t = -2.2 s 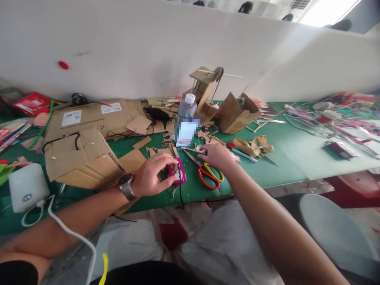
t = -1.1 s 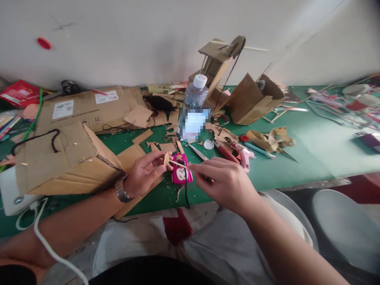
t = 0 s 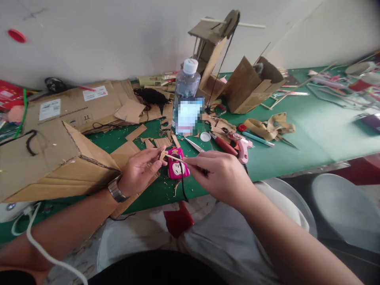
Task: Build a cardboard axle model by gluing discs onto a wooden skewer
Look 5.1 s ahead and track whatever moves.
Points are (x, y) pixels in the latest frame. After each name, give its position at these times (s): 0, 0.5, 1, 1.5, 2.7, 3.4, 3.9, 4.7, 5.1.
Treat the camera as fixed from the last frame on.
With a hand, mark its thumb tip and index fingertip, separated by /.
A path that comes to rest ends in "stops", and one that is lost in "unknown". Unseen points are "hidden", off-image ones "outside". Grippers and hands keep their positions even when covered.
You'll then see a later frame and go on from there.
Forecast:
red and yellow handled scissors: (199, 150) (199, 150) (199, 150) (199, 150) (199, 150) (199, 150) (199, 150) (212, 159) (213, 161)
wooden skewer with cardboard discs: (185, 162) (180, 163) (199, 146) (200, 134) stops
small cardboard disc piece: (163, 155) (159, 154) (148, 148) (161, 161) (165, 168) (164, 170) (160, 172) (149, 147) (147, 146)
left hand: (162, 162)/(166, 148) (158, 156)/(166, 153) (156, 148)/(150, 149) (157, 156)/(152, 158) (163, 174)/(166, 158) (162, 181)/(167, 166) (155, 169)/(164, 166) (152, 146)/(146, 144) (149, 141)/(143, 143)
right hand: (188, 163)/(182, 166) (184, 166)/(177, 166) (196, 143)/(195, 143) (163, 165)/(169, 157) (166, 171)/(151, 157) (168, 170)/(150, 158) (163, 174)/(148, 157) (211, 164)/(210, 153) (218, 168)/(211, 151)

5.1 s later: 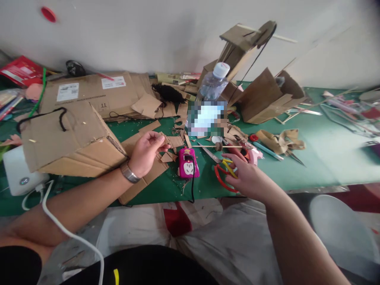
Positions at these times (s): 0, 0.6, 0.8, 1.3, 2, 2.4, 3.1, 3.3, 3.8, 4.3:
red and yellow handled scissors: (222, 166) (220, 175) (202, 180) (189, 184) stops
small cardboard disc piece: (164, 142) (167, 145) (167, 145) (170, 152) (168, 150) (167, 149) (170, 153) stops
left hand: (169, 137)/(159, 138) (172, 144)/(164, 147) (170, 144)/(163, 155) (172, 147)/(163, 159) stops
right hand: (228, 174)/(222, 156) (224, 182)/(207, 171) (201, 192)/(189, 179) (187, 189)/(180, 185) (183, 188)/(179, 185) (182, 186)/(179, 186) (180, 185)/(177, 186) (180, 185)/(178, 186) (183, 187)/(180, 185) (179, 186)/(178, 184)

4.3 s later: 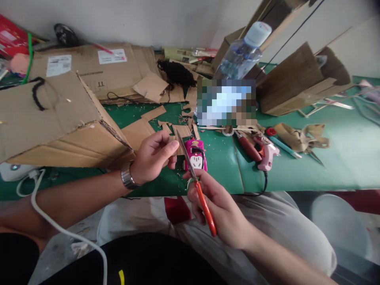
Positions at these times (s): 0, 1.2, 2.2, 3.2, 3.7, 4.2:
red and yellow handled scissors: (197, 183) (201, 182) (199, 181) (200, 180) (231, 157) (239, 162)
small cardboard disc piece: (176, 145) (178, 149) (179, 148) (177, 147) (173, 138) (166, 136)
left hand: (179, 141)/(167, 151) (183, 149)/(176, 146) (183, 148)/(175, 145) (180, 146)/(174, 144) (172, 138)/(174, 127) (171, 129)/(170, 127)
right hand: (187, 186)/(185, 181) (197, 187)/(192, 182) (188, 184)/(186, 179) (191, 182)/(185, 171) (227, 164)/(224, 146) (240, 166)/(232, 152)

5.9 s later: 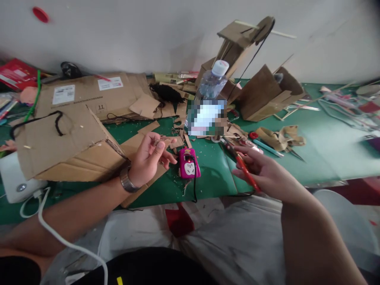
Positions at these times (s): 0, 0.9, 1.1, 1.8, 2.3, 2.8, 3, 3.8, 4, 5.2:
red and yellow handled scissors: hidden (209, 167) (210, 165) (188, 184) (183, 183) (184, 182) (184, 181) (198, 174) (225, 156) (236, 163)
small cardboard disc piece: (165, 142) (183, 167) (184, 167) (165, 150) (166, 149) (167, 151) (166, 150) (165, 150) (165, 148) (157, 147)
left hand: (165, 142)/(159, 144) (179, 175)/(179, 174) (180, 176)/(181, 174) (166, 147)/(161, 150) (168, 146)/(161, 150) (169, 148)/(160, 152) (167, 147)/(159, 151) (168, 149)/(163, 150) (168, 148)/(168, 144) (159, 137)/(152, 140)

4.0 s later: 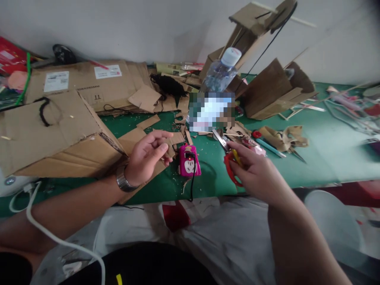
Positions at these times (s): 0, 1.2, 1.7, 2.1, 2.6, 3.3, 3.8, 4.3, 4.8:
red and yellow handled scissors: (229, 155) (246, 164) stops
small cardboard disc piece: (166, 144) (157, 142) (160, 139) (177, 151) (179, 154) (181, 164) stops
left hand: (169, 144)/(169, 139) (160, 132)/(152, 135) (163, 132)/(159, 132) (178, 153)/(173, 138) (179, 157)/(180, 146) (180, 161)/(179, 145) (181, 169)/(181, 155) (181, 173)/(185, 162) (181, 168)/(184, 159)
right hand: (226, 160)/(222, 144) (167, 157)/(166, 160) (166, 162)/(159, 158) (182, 157)/(182, 145) (179, 159)/(180, 151) (180, 164)/(176, 149) (182, 163)/(177, 147) (182, 164)/(179, 151) (183, 163)/(177, 151)

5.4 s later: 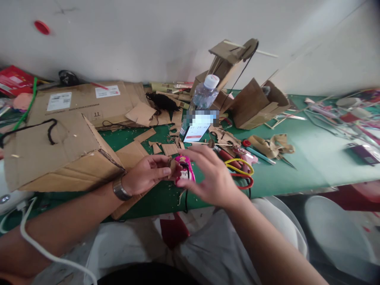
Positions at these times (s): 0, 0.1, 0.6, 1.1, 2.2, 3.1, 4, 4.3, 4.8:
wooden skewer with cardboard discs: (211, 144) (211, 144) (211, 145) (213, 147) (92, 143) hidden hidden hidden hidden
small cardboard disc piece: (175, 169) (169, 162) (166, 155) (167, 157) outside outside (2, 171) stops
left hand: (172, 171)/(175, 166) (169, 164)/(173, 160) (166, 156)/(169, 153) (168, 158)/(169, 153) outside (10, 187)/(2, 164) (18, 182)/(3, 164) (15, 181)/outside (13, 184)/(5, 164)
right hand: (178, 172)/(178, 151) (207, 144)/(202, 144) (220, 145)/(212, 141) (221, 149)/(214, 147) (139, 139)/(131, 146) (52, 169)/(29, 179) (32, 174)/(23, 191) (38, 173)/(30, 191) (41, 173)/(31, 192)

